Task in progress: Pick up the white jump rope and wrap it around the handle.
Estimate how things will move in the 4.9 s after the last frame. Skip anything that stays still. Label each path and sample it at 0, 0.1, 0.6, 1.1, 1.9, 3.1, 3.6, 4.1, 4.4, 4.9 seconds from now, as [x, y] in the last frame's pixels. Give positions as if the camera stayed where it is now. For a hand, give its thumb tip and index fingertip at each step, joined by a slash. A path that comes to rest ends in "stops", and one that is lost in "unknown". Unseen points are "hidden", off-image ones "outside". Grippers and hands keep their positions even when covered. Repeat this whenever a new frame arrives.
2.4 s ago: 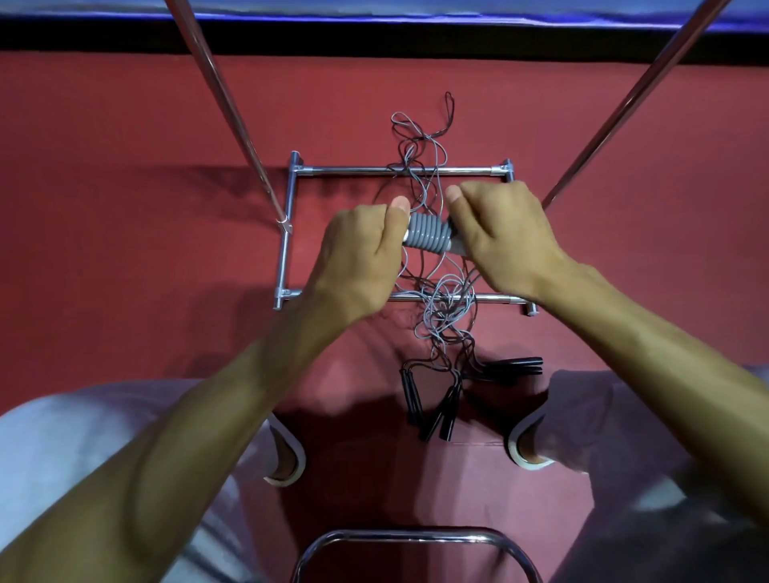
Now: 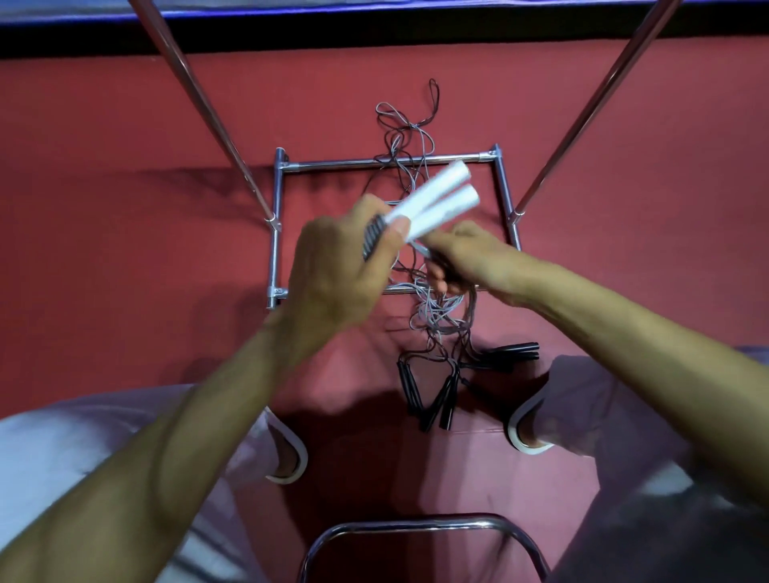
white-handled jump rope with gray cord: [394, 225] [378, 207] [342, 195] [333, 192] [345, 195] [412, 271] [422, 295] [415, 245] [392, 247] [400, 243]
left hand: [402, 213]/[391, 229] [370, 189]/[368, 223] [336, 174]/[373, 202] [327, 176]/[348, 203] [337, 174]/[347, 222] [437, 278]/[398, 262] [442, 309]/[380, 315] [420, 254]/[396, 291] [410, 258]/[376, 229] [418, 250]/[392, 238]
right hand: [415, 234]/[435, 273] [413, 218]/[437, 238] [441, 215]/[432, 235] [428, 215]/[432, 212] [425, 201]/[435, 237] [416, 231]/[414, 244] [454, 275]/[443, 258] [435, 256]/[438, 263] [401, 261]/[415, 262] [415, 259]/[409, 264]

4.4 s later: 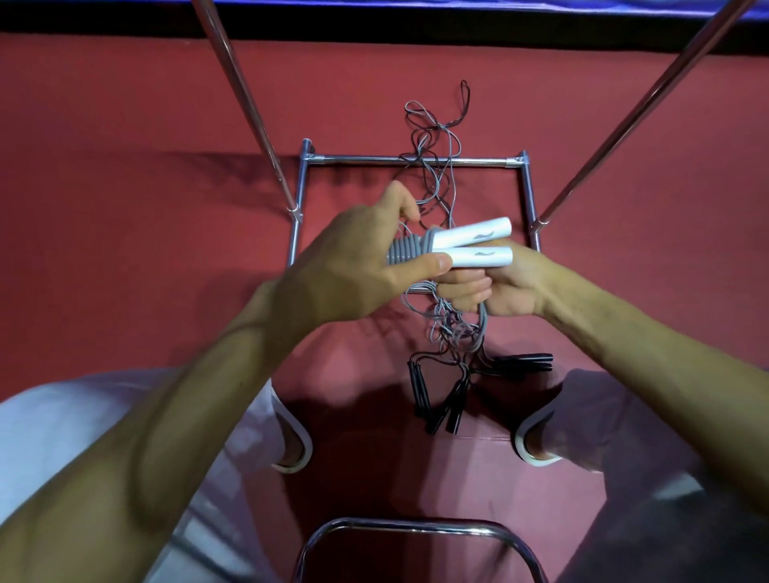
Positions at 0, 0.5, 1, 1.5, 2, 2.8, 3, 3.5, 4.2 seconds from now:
white-handled jump rope with gray cord: [428, 246] [434, 244] [433, 250] [431, 260] [397, 186] [382, 199] [379, 200] [392, 205] [403, 222]
left hand: [447, 259]/[412, 228] [456, 252]/[429, 237] [453, 264]/[425, 248] [452, 271]/[418, 257] [405, 158]/[413, 196] [392, 173]/[390, 213] [383, 175]/[387, 212] [405, 175]/[397, 223] [414, 206]/[385, 248]
right hand: [433, 262]/[449, 264] [445, 261]/[441, 265] [451, 210]/[460, 264] [469, 235]/[470, 258] [462, 187]/[412, 253] [470, 230]/[469, 246] [463, 212]/[467, 219] [473, 210]/[479, 229] [466, 222]/[483, 252]

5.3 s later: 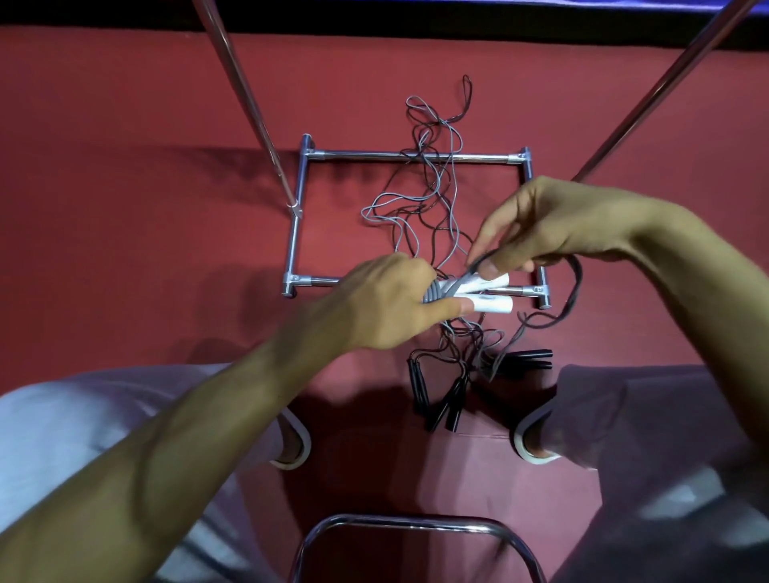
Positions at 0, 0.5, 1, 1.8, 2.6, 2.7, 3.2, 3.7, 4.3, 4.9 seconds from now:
white-handled jump rope with gray cord: [445, 290] [454, 274] [438, 261] [425, 244] [412, 236] [407, 222] [371, 204] [376, 205] [387, 215] [417, 236]
left hand: [469, 301]/[405, 300] [484, 286]/[423, 293] [462, 260]/[442, 193] [433, 223]/[415, 231] [420, 209]/[389, 246] [411, 196]/[376, 240] [366, 177]/[366, 210] [369, 181]/[367, 212] [381, 188]/[365, 230] [430, 204]/[388, 237]
right hand: [487, 286]/[475, 276] [466, 246]/[472, 262] [430, 260]/[444, 272] [475, 164]/[458, 280] [470, 179]/[435, 225] [474, 178]/[419, 231] [444, 222]/[467, 222] [462, 213]/[449, 229] [450, 224]/[464, 256] [464, 221]/[467, 235]

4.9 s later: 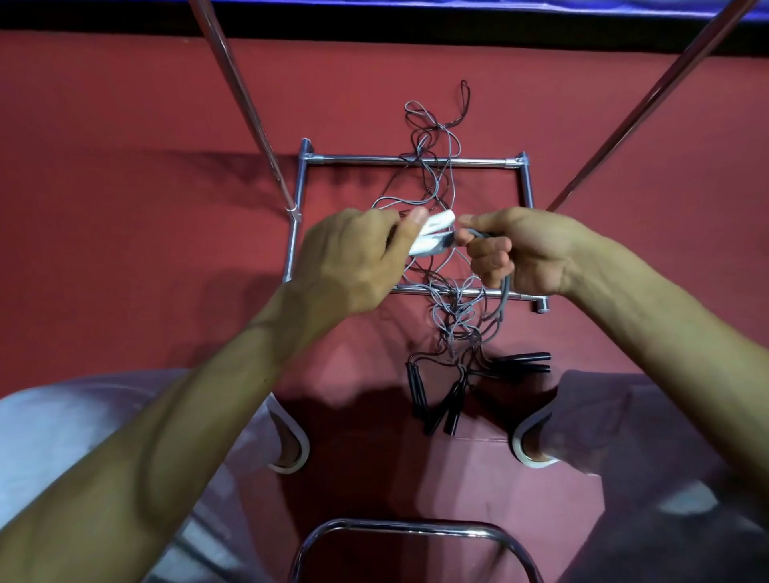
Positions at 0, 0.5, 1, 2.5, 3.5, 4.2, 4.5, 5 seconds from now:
white-handled jump rope with gray cord: [412, 240] [433, 267] [439, 290] [427, 234] [385, 202] [393, 207] [397, 230] [411, 275]
left hand: [425, 209]/[384, 241] [461, 278]/[410, 271] [468, 304]/[409, 302] [453, 239]/[433, 228] [403, 186]/[374, 226] [410, 191]/[378, 234] [411, 204]/[379, 245] [440, 292]/[385, 294]
right hand: [459, 226]/[462, 239] [449, 236]/[463, 247] [477, 271]/[472, 259] [448, 251]/[460, 258] [460, 234]/[442, 228] [461, 223]/[449, 241] [454, 228]/[466, 254] [453, 253]/[450, 263]

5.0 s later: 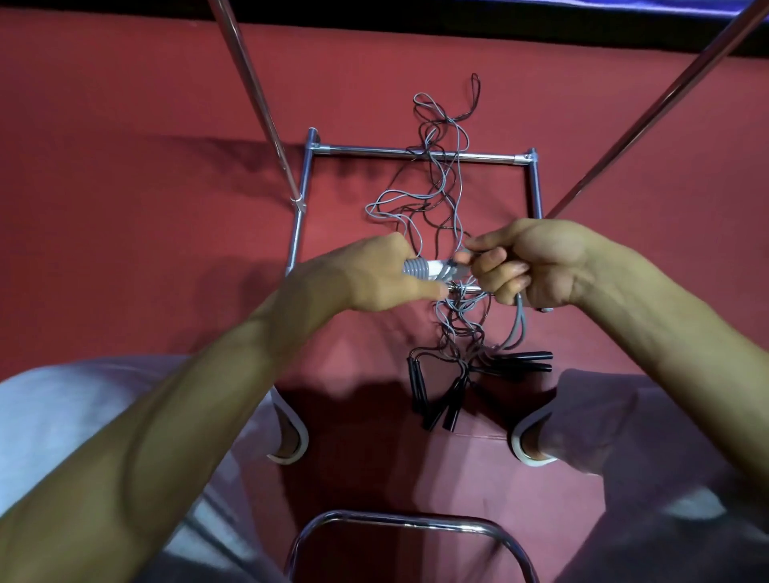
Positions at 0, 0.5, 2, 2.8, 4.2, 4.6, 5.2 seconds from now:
white-handled jump rope with gray cord: [421, 269] [435, 284] [438, 229] [399, 195] [409, 208] [415, 255] [416, 271]
left hand: [450, 288]/[393, 287] [462, 307]/[401, 320] [466, 243]/[438, 228] [419, 168]/[404, 193] [423, 183]/[416, 212] [436, 287]/[407, 266] [450, 307]/[386, 290]
right hand: [464, 248]/[461, 259] [458, 277]/[465, 282] [470, 258]/[477, 263] [464, 215]/[467, 205] [465, 210]/[471, 241] [461, 249]/[460, 270] [438, 294]/[448, 299]

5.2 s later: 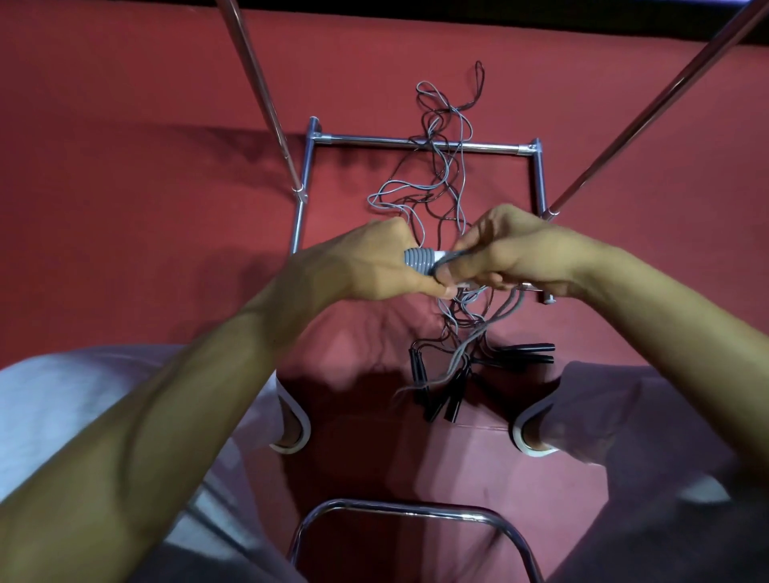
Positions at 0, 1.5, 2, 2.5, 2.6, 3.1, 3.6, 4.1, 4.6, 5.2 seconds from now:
white-handled jump rope with gray cord: [421, 260] [440, 222] [440, 218] [417, 197] [410, 193] [406, 189] [405, 189] [413, 195] [420, 223] [422, 247]
left hand: [455, 296]/[390, 279] [477, 244]/[426, 224] [476, 230]/[468, 203] [443, 158]/[450, 175] [436, 153]/[434, 189] [430, 147]/[428, 182] [427, 149]/[423, 188] [432, 171]/[428, 175] [434, 234]/[422, 221] [463, 274]/[437, 252]
right hand: [443, 282]/[452, 287] [461, 249]/[469, 254] [473, 250]/[481, 255] [468, 211]/[484, 215] [475, 212]/[486, 201] [483, 192]/[472, 192] [474, 189]/[476, 218] [468, 203]/[482, 235] [456, 226]/[459, 245] [456, 268]/[467, 269]

